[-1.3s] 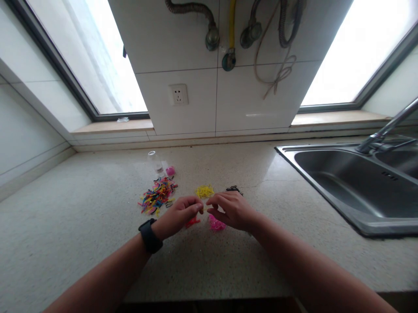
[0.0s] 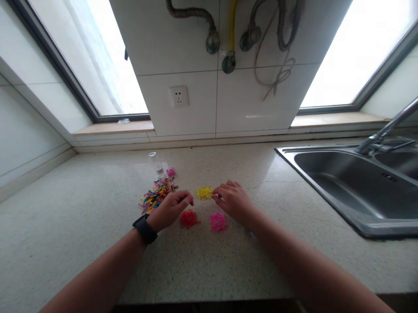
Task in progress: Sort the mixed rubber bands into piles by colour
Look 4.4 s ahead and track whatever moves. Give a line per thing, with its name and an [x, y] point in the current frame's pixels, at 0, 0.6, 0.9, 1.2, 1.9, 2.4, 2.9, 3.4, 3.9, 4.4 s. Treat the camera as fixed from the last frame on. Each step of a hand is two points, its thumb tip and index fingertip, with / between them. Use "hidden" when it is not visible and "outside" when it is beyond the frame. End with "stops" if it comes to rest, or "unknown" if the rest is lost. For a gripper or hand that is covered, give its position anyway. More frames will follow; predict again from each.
black rubber band: hidden hidden hidden hidden hidden hidden hidden [188, 188] [204, 208] [205, 210]
left hand: [192, 198]/[191, 207] [175, 180]/[176, 188] [168, 176]/[168, 183] [159, 175]/[160, 181] [161, 188]/[152, 197] [163, 193]/[157, 198] [163, 192]/[160, 195] [187, 188]/[185, 194] [201, 208]/[202, 214] [203, 214]/[203, 212]
right hand: [214, 197]/[215, 197] [231, 182]/[230, 185] [239, 174]/[236, 176] [237, 174]/[234, 177] [238, 174]/[235, 177] [237, 175]/[234, 178] [236, 176]/[233, 179] [236, 177]/[233, 180] [220, 193]/[216, 193] [209, 212]/[206, 211]

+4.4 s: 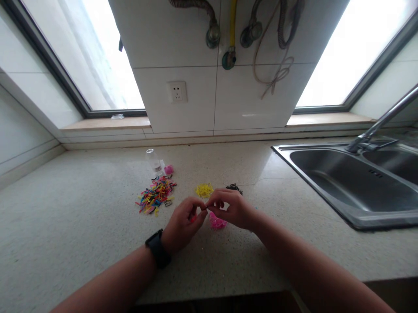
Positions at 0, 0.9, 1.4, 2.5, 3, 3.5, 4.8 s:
black rubber band: [206, 207] [206, 211] [208, 209] [216, 203] [217, 197] [217, 193] hidden
right hand: [211, 209]/[208, 208] [212, 213]/[212, 213] [217, 209]/[217, 210] [222, 205]/[222, 205] [222, 198]/[221, 198] [221, 195]/[219, 195] [234, 181]/[231, 182]

